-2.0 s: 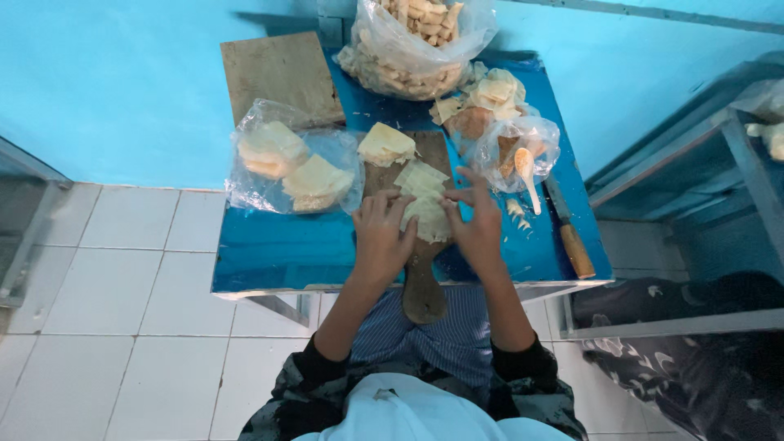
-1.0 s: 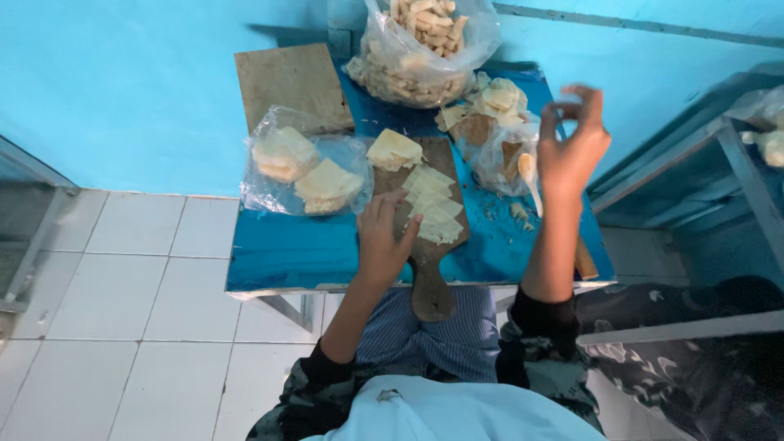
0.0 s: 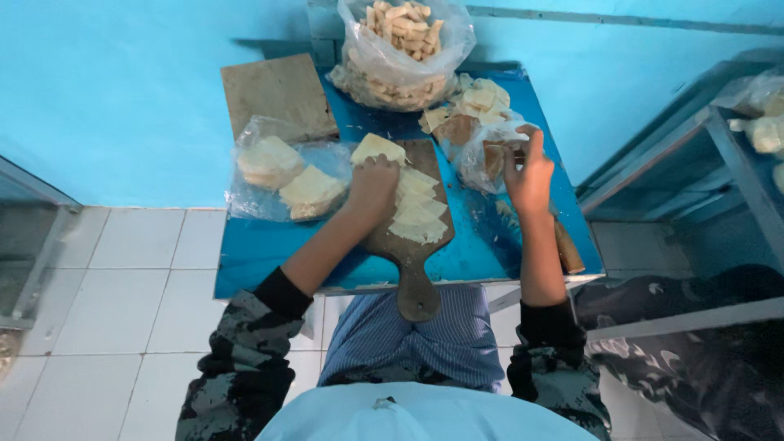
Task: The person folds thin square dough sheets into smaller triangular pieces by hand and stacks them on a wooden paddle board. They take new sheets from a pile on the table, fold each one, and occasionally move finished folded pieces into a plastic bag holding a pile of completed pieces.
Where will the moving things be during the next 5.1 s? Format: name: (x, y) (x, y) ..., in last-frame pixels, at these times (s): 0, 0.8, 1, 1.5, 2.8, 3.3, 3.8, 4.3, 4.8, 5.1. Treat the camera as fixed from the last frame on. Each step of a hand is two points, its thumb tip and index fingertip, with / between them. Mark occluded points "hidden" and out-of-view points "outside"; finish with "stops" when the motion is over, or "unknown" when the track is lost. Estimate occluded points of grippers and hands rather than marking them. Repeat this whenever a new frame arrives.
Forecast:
small white plastic spoon: (503, 145) (512, 158) (517, 158) (501, 162) (516, 163) (518, 162) (441, 221) (455, 217) (512, 169) (512, 169)
left hand: (386, 194)/(390, 174) (374, 44)/(384, 16) unknown
right hand: (507, 148)/(519, 131) (511, 157)/(525, 139) (518, 154)/(532, 138) (509, 161)/(522, 135) (551, 161)/(574, 143) (555, 160)/(580, 144) (475, 226)/(497, 209) (488, 237)/(495, 234) (477, 211)/(493, 189) (442, 233)/(454, 202)

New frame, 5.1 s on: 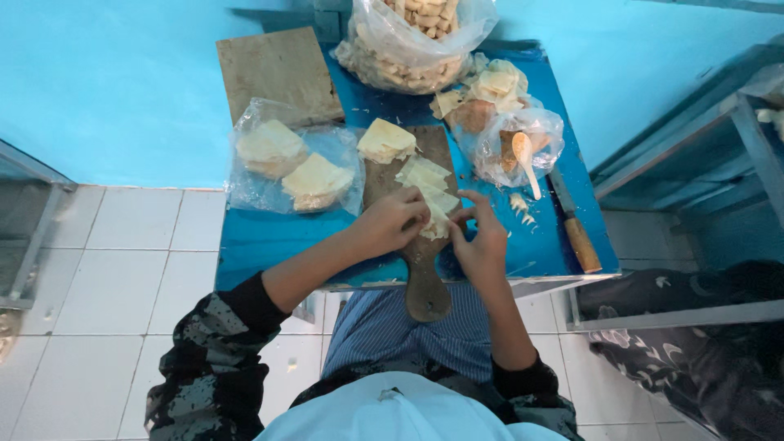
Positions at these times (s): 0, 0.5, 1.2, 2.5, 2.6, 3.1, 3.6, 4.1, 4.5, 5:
thin square dough sheet: (436, 225) (434, 213) (440, 214) (432, 213) stops
left hand: (422, 226)/(423, 220) (427, 225)/(432, 209) (428, 230)/(426, 220) (421, 222)/(424, 216) (421, 219)/(423, 214) (420, 216)/(423, 211) (421, 215)/(422, 210) stops
right hand: (449, 224)/(464, 192) (437, 227)/(452, 194) (444, 224)/(458, 186) (445, 218)/(445, 166) (444, 216)/(444, 164) (440, 220)/(436, 179) (442, 215)/(434, 176) (452, 229)/(436, 203) (460, 239)/(435, 207) (460, 237)/(440, 209)

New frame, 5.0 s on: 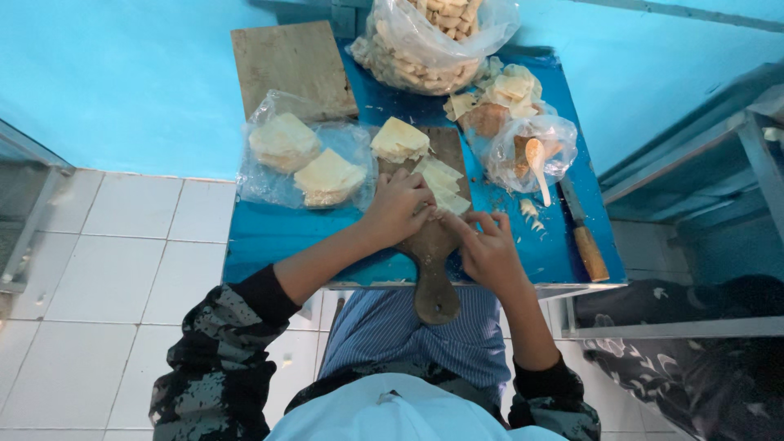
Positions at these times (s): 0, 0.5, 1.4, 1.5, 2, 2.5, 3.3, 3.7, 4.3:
thin square dough sheet: (436, 213) (437, 213) (438, 211) (438, 210) (436, 203) (432, 184) (443, 197) (449, 197) hidden
left hand: (430, 212)/(430, 207) (430, 211)/(430, 207) (431, 211)/(431, 206) (432, 208)/(434, 200) (431, 208)/(431, 200) (427, 194)/(429, 176) (444, 203)/(434, 159) (437, 188)/(430, 153) (427, 178)/(427, 151)
right hand: (466, 240)/(448, 210) (464, 242)/(449, 211) (450, 213)/(448, 184) (452, 213)/(447, 182) (448, 207)/(443, 177) (446, 200)/(438, 169) (453, 199)/(471, 156) (457, 202)/(476, 155) (547, 73)/(579, 33)

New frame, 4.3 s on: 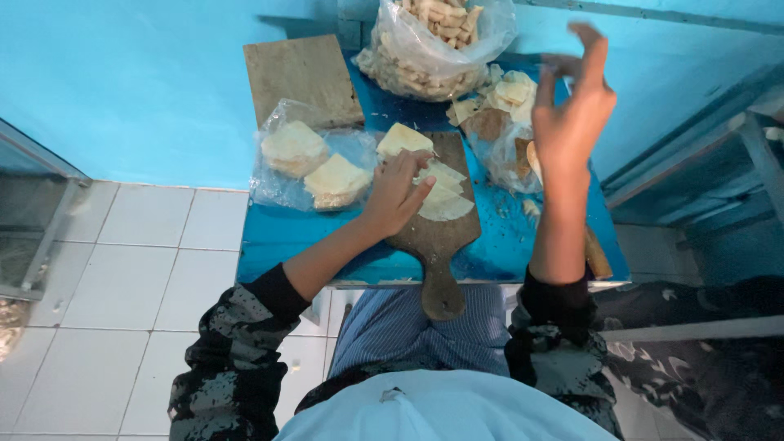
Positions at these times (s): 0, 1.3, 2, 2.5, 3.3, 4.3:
small white plastic spoon: (534, 162) (538, 151) (531, 149) (542, 156) (459, 195) (560, 157)
left hand: (432, 182)/(432, 155) (430, 184)/(431, 161) (433, 184)/(434, 163) (430, 197)/(425, 181) (425, 211)/(420, 205) (431, 212)/(435, 203)
right hand: (546, 78)/(575, 39) (546, 150)/(569, 137) (535, 150)/(549, 132) (579, 147)/(603, 135) (488, 180)/(504, 158) (593, 159)/(611, 148)

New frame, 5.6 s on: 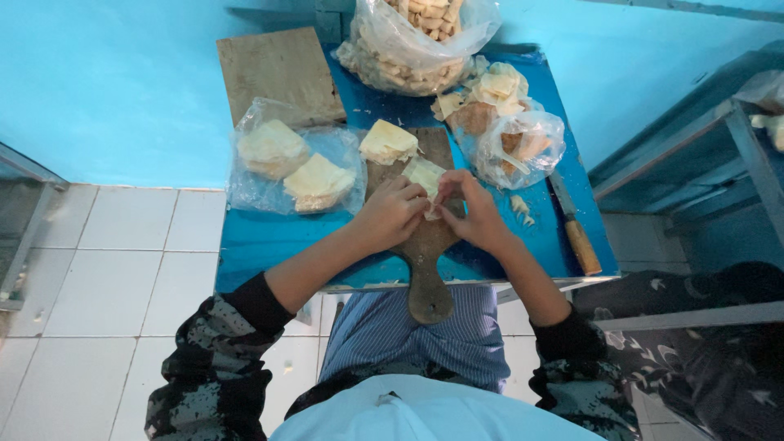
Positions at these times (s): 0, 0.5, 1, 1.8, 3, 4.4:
thin square dough sheet: (432, 206) (433, 209) (435, 207) (430, 199) (424, 192) (418, 195)
left hand: (419, 219)/(425, 211) (419, 216)/(426, 207) (427, 212)/(424, 207) (425, 210)/(424, 205) (418, 202)/(418, 195) (413, 200)/(413, 195)
right hand: (440, 209)/(443, 181) (445, 218)/(444, 183) (441, 213)/(444, 183) (440, 206)/(435, 181) (438, 197)/(436, 177) (452, 217)/(426, 195)

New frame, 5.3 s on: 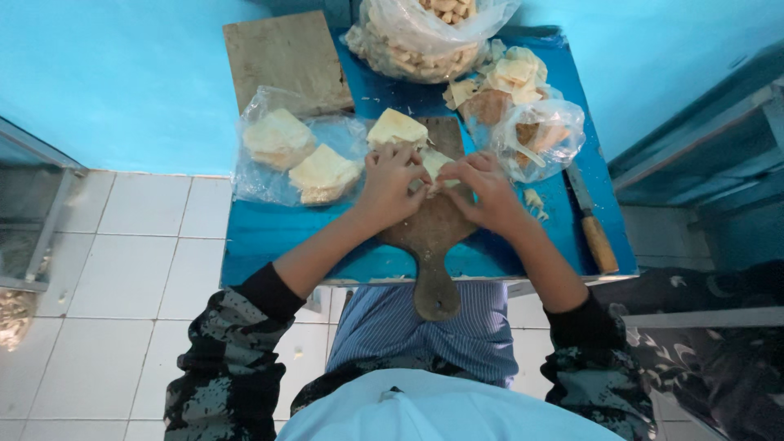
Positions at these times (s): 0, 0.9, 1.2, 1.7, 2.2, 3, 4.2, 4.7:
small white plastic spoon: (527, 152) (527, 152) (527, 152) (527, 152) (527, 152) (525, 144) (532, 133) (546, 134)
thin square dough sheet: (432, 186) (434, 174) (429, 162) (443, 166) (642, 165) hidden hidden hidden
left hand: (423, 190)/(424, 187) (424, 187)/(425, 177) (420, 176)/(423, 167) (434, 174)/(423, 136) (435, 167)/(418, 128) (428, 170)/(413, 133) (428, 173)/(417, 137) (426, 176)/(417, 144)
right hand: (455, 192)/(445, 175) (445, 185)/(437, 165) (446, 186)/(437, 163) (444, 170)/(460, 129) (607, 132)/(660, 146) (526, 150)/(538, 134) (562, 127)/(592, 108) (590, 129)/(621, 116)

